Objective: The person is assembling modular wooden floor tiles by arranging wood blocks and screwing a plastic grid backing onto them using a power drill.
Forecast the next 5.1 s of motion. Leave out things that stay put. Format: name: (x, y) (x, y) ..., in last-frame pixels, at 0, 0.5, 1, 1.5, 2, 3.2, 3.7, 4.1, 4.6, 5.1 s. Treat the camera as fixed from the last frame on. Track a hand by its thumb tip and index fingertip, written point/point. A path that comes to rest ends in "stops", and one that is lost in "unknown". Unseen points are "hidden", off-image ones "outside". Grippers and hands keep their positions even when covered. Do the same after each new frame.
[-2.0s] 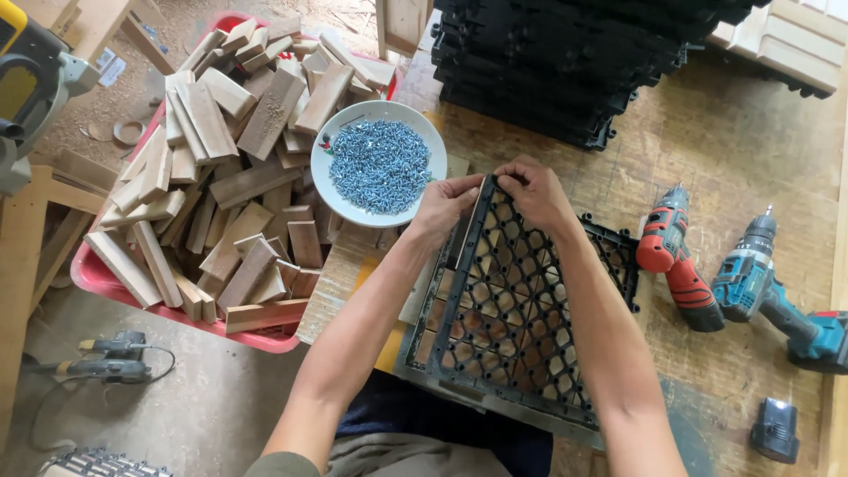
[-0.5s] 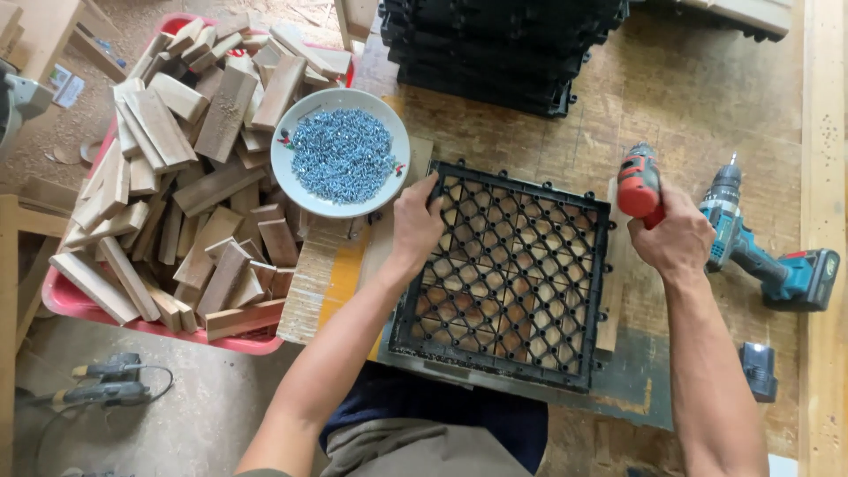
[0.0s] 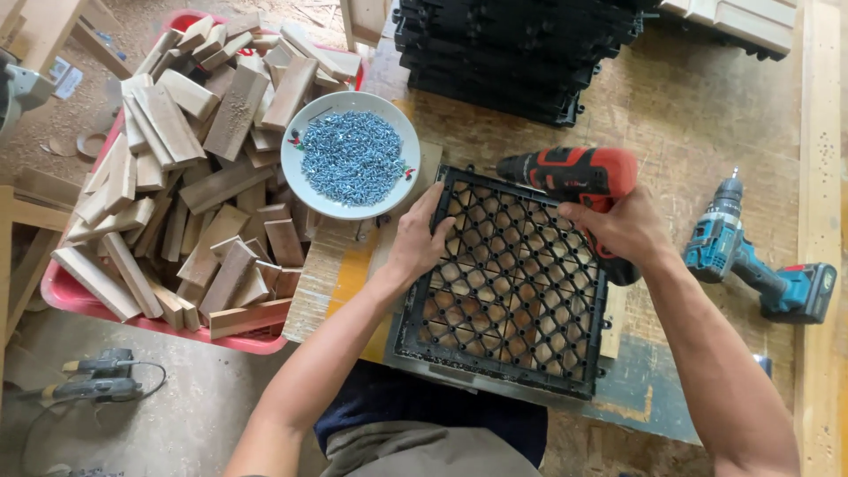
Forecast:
red and black cordless drill: (590, 183) (550, 184) (514, 152) (511, 152) (505, 143) (492, 146) (512, 150) (624, 149) (645, 209) (654, 225)
right hand: (558, 209)/(574, 207) (539, 213)/(547, 215) (502, 180)/(521, 170) (502, 186)/(529, 174) (493, 176)/(526, 169) (492, 179)/(515, 162) (506, 185)/(527, 174) (603, 185)/(614, 180) (645, 231)/(665, 179) (459, 197)/(459, 191)

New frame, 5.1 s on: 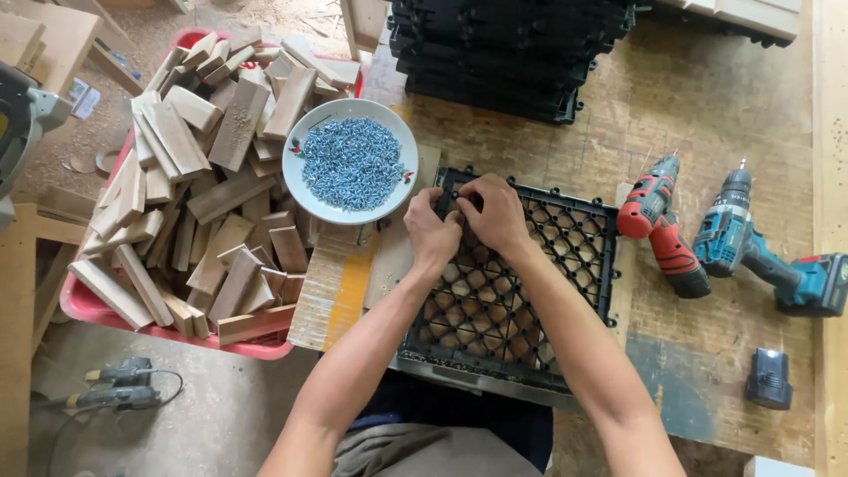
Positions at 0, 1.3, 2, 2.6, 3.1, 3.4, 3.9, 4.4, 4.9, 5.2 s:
left hand: (456, 214)/(439, 192) (440, 198)/(441, 192) (440, 198)/(439, 193) (441, 191)/(437, 184) (442, 193)/(438, 189) (451, 197)/(438, 185) (454, 203)/(437, 186) (450, 205)/(436, 201) stops
right hand: (461, 199)/(461, 193) (453, 168)/(457, 168) (453, 169)/(455, 174) (450, 165)/(455, 170) (446, 162)/(452, 171) (458, 163)/(463, 156) (598, 237)/(606, 221) (459, 173)/(463, 166) (450, 179)/(454, 167) (444, 179)/(448, 170)

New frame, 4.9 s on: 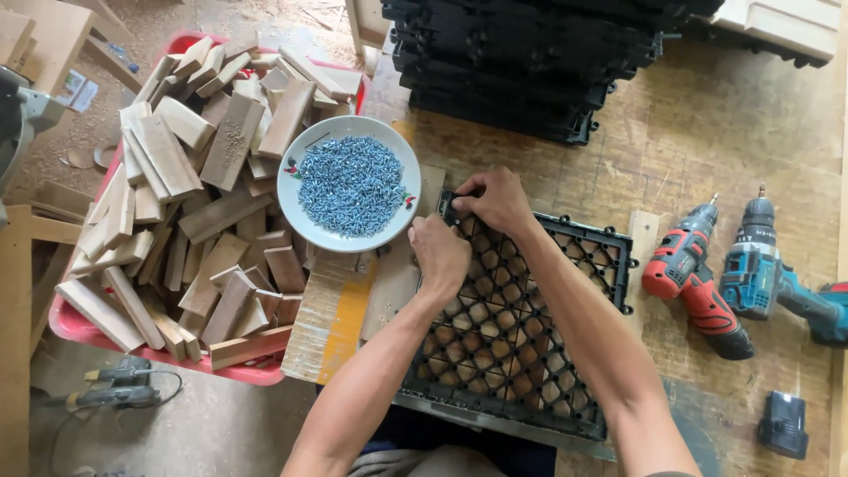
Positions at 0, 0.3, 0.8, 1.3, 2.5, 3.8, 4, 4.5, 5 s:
left hand: (454, 231)/(445, 233) (449, 231)/(440, 227) (476, 246)/(449, 216) (510, 271)/(459, 211) (511, 294)/(475, 218) (451, 195)/(438, 187) (457, 198)/(437, 191) (456, 198)/(441, 194) (503, 221)/(485, 175)
right hand: (453, 204)/(457, 190) (447, 204)/(451, 193) (451, 201)/(458, 193) (459, 204)/(464, 172) (494, 248)/(491, 204) (471, 198)/(487, 202) (472, 200)/(488, 205) (544, 268)/(565, 226) (552, 287)/(573, 243)

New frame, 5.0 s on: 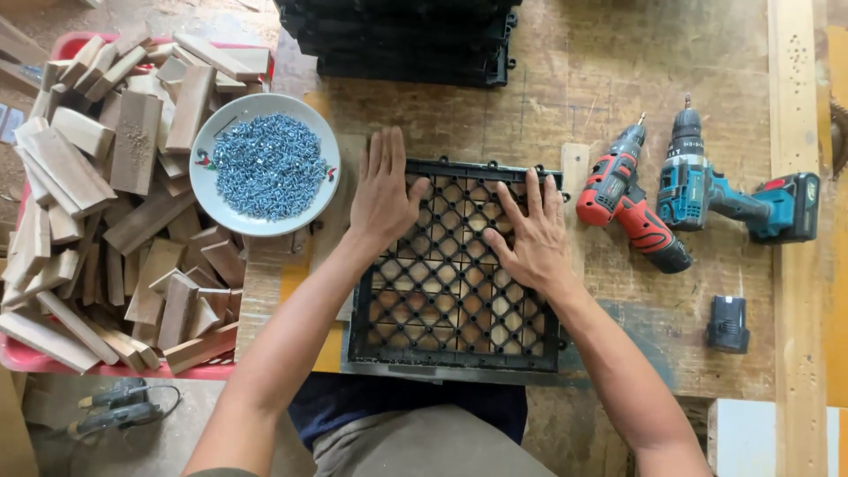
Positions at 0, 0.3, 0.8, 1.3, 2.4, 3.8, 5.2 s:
red and black cordless drill: (623, 193) (623, 193) (623, 193) (623, 193) (408, 133) (415, 118) (400, 121)
left hand: (425, 176)/(397, 131) (457, 227)/(408, 137) (491, 287)/(486, 203) (494, 286)/(486, 204) (491, 288)/(483, 204) (475, 291)/(451, 205) (466, 303)/(445, 216)
right hand: (484, 233)/(500, 186) (470, 257)/(503, 183) (470, 259)/(501, 184) (623, 242)/(641, 173) (425, 170)/(418, 156) (433, 153)/(424, 142) (418, 152)/(406, 142)

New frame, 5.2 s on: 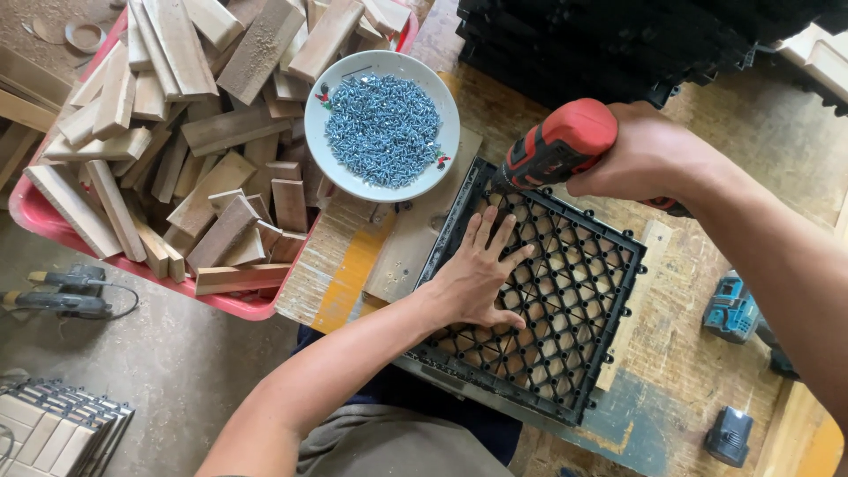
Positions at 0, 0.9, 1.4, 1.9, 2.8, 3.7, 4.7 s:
red and black cordless drill: (572, 150) (568, 174) (683, 260) (682, 278) stops
left hand: (523, 333)/(534, 245) (524, 331)/(531, 251) (519, 264)/(520, 217) (485, 155)/(467, 154) (508, 176)/(488, 143) (483, 390)/(524, 327) (450, 376)/(446, 361)
right hand: (582, 187)/(565, 171) (585, 216)/(570, 181) (674, 285)/(712, 239) (596, 290)/(632, 281) (622, 313)/(635, 295) (510, 395)/(528, 331) (518, 394)/(525, 383)

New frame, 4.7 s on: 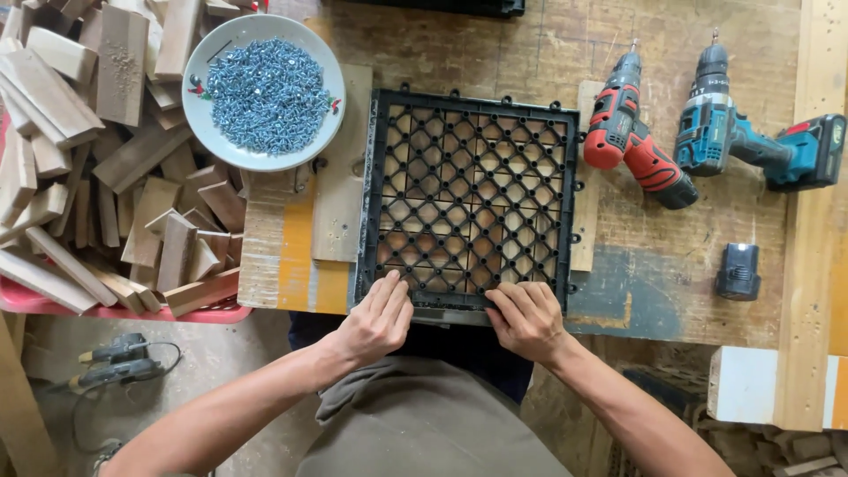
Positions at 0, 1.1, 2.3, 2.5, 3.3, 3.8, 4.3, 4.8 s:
left hand: (409, 308)/(405, 297) (361, 301)/(375, 294) (350, 288)/(369, 281) (347, 288)/(365, 283) (364, 298)/(364, 286) (432, 290)/(422, 186) (433, 293)/(425, 186) (431, 297)/(411, 187)
right hand: (484, 303)/(488, 291) (466, 304)/(475, 286) (376, 297)/(373, 280) (368, 297)/(372, 282) (379, 305)/(368, 290) (462, 236)/(495, 164) (465, 240)/(492, 162) (462, 256)/(489, 166)

